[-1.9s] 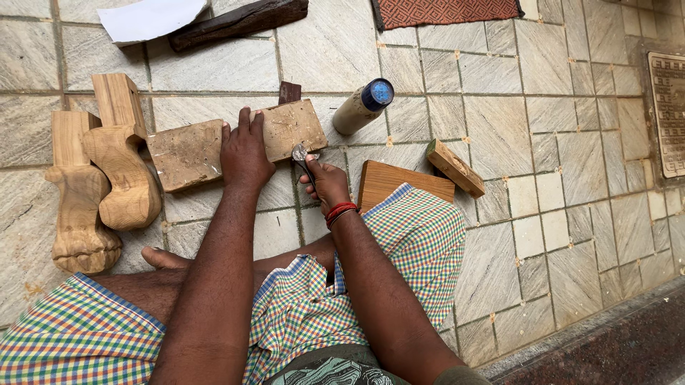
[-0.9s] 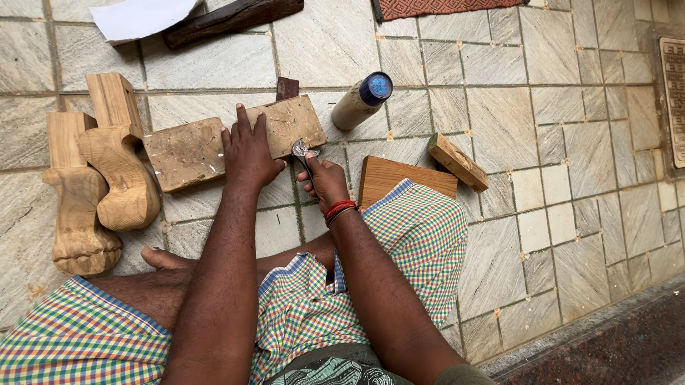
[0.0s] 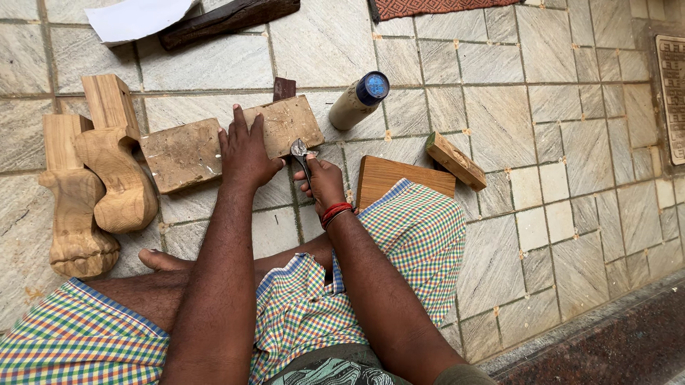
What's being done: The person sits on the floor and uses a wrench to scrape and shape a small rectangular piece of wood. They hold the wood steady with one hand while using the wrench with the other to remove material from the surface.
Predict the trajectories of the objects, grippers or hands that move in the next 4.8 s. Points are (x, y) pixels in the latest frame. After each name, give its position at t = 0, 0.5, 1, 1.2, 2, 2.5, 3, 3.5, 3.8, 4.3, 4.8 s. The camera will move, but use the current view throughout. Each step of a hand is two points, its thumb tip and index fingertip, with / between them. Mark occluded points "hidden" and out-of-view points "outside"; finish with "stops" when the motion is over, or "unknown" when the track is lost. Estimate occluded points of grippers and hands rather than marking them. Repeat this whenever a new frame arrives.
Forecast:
notched pale wooden board: (226, 143) (226, 144) (226, 144) (226, 143) (226, 143) (226, 143) (226, 143) (235, 149) (239, 151) stops
left hand: (283, 167)/(257, 113) (278, 170)/(257, 114) (277, 169)/(257, 113) (276, 169)/(257, 113) (268, 163)/(256, 113) (269, 162)/(256, 113) (268, 162)/(255, 114) (278, 165)/(253, 117) stops
right hand: (310, 155)/(302, 167) (308, 155)/(302, 166) (311, 154)/(303, 166) (310, 154)/(303, 167) (309, 155)/(299, 167) (306, 156)/(296, 168) (304, 156)/(293, 163) (308, 145)/(297, 158) stops

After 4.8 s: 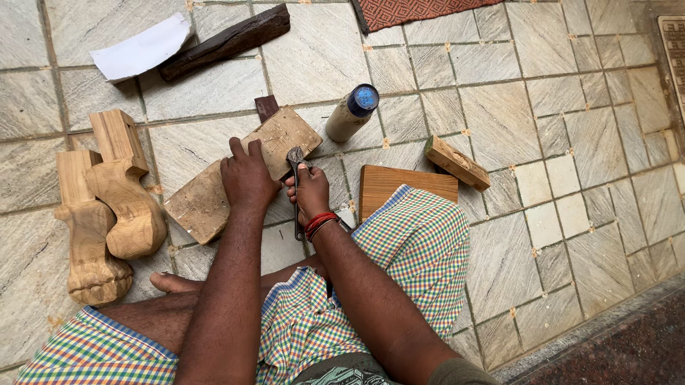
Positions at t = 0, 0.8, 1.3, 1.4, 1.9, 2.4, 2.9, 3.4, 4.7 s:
notched pale wooden board: (242, 173) (252, 187) stops
left hand: (279, 187)/(251, 142) (282, 191)/(246, 161) (286, 192)/(242, 171) stops
right hand: (302, 163)/(298, 170) (302, 160)/(302, 167) (296, 153)/(301, 157) (294, 152)/(302, 156) (301, 155)/(299, 164) (294, 152)/(302, 169) (300, 159)/(304, 156) (299, 160)/(313, 148) (299, 162)/(312, 153)

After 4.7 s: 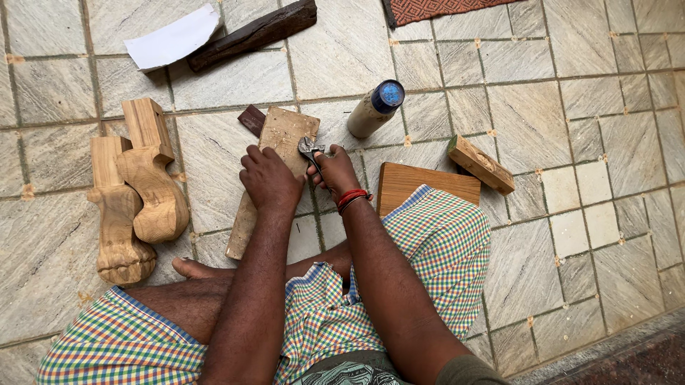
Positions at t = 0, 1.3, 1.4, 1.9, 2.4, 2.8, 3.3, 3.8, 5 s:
left hand: (301, 180)/(262, 158) (305, 154)/(297, 145) (305, 154)/(297, 146) (306, 155)/(297, 144) (306, 154)/(296, 145) (306, 155)/(296, 145) (308, 158)/(295, 144) (307, 175)/(250, 134) (316, 176)/(259, 135)
right hand: (318, 154)/(331, 146) (314, 142)/(313, 165) (316, 144)/(317, 168) (318, 147)/(311, 159) (315, 140)/(314, 161) (317, 142)/(320, 165) (317, 144)/(321, 167) (315, 140)/(321, 154) (325, 148)/(327, 157)

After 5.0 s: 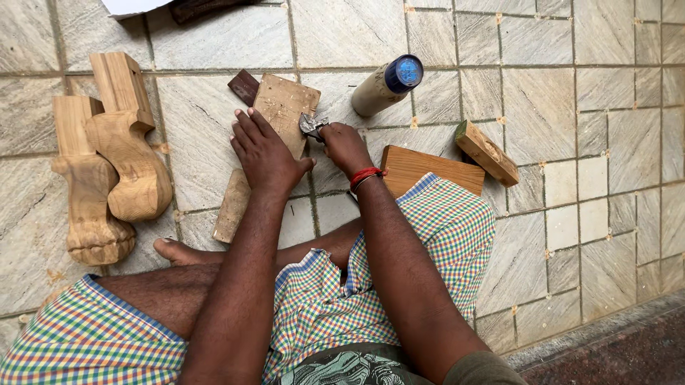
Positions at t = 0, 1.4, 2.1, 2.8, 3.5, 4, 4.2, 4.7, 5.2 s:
left hand: (310, 162)/(248, 111) (305, 140)/(287, 123) (304, 140)/(286, 125) (305, 134)/(286, 126) (303, 134)/(287, 124) (303, 135)/(288, 126) (304, 132)/(287, 125) (303, 145)/(286, 124) (300, 152)/(246, 102)
right hand: (322, 131)/(323, 140) (312, 124)/(314, 146) (316, 133)/(313, 137) (314, 130)/(313, 140) stops

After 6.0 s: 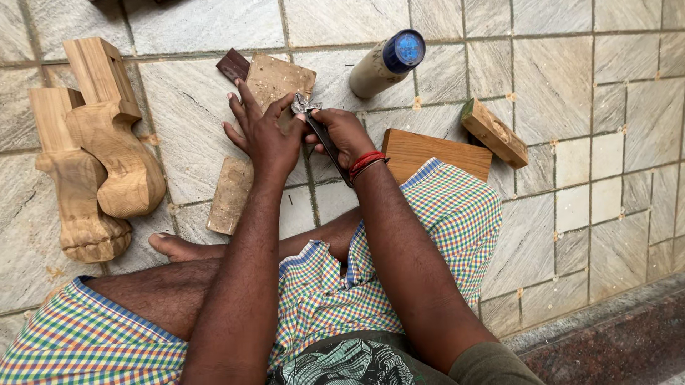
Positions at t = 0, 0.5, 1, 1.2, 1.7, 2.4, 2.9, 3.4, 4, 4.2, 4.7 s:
left hand: (303, 120)/(294, 103) (306, 119)/(297, 104) (305, 117)/(297, 104) (303, 116)/(296, 104) (305, 116)/(297, 104) (304, 117)/(297, 104) (303, 117)/(297, 103) (305, 117)/(297, 103) (303, 117)/(296, 100) (302, 116)/(296, 100) (314, 132)/(290, 115)

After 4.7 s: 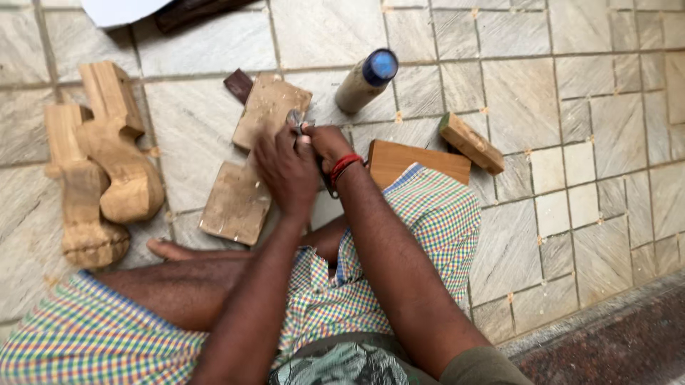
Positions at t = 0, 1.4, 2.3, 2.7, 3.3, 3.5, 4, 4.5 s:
adjustable metal wrench: (300, 130) (297, 131) (304, 145) (304, 144) (304, 130) (305, 130) (306, 133) (310, 140)
left hand: (304, 138)/(282, 124) (316, 157)/(328, 175) (308, 166)/(301, 180) (304, 180)/(238, 134) (280, 176)/(236, 132) (279, 177)/(235, 132) (303, 149)/(284, 120) (301, 148)/(293, 122)
right hand: (305, 123)/(299, 132) (302, 122)/(303, 139) (309, 155)/(314, 125) (305, 139)/(304, 156) (308, 135)/(317, 161) (310, 134)/(319, 160) (313, 137)/(312, 158) (308, 125)/(307, 136)

